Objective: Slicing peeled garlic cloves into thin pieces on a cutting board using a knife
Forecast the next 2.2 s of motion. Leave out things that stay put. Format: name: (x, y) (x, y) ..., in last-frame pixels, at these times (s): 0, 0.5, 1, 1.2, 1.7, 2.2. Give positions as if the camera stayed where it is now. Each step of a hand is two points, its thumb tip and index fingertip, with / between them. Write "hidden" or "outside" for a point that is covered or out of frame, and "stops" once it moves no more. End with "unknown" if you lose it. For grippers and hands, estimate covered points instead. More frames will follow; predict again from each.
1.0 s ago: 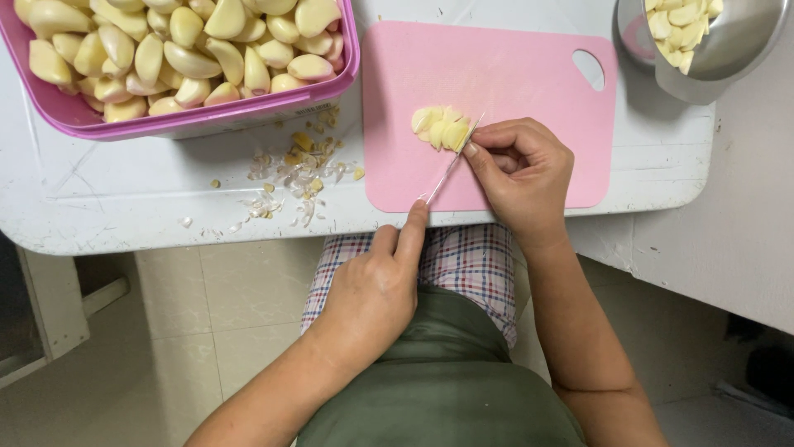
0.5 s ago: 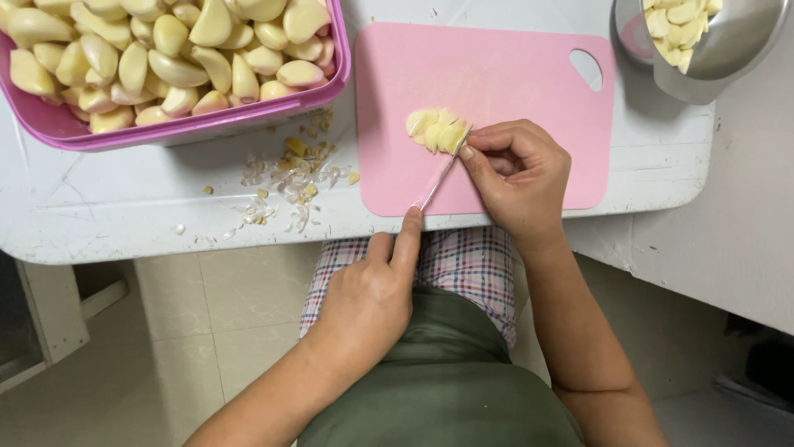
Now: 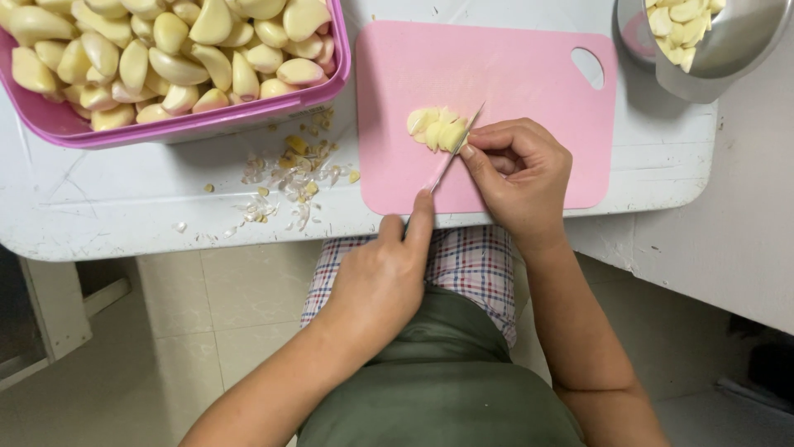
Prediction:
small kitchen knife: (445, 166) (435, 181) (435, 191) (438, 187) stops
left hand: (401, 254)/(423, 191) (389, 264)/(407, 205) (387, 280)/(407, 219) (392, 276)/(412, 216) (396, 268)/(416, 207) (395, 267)/(415, 207)

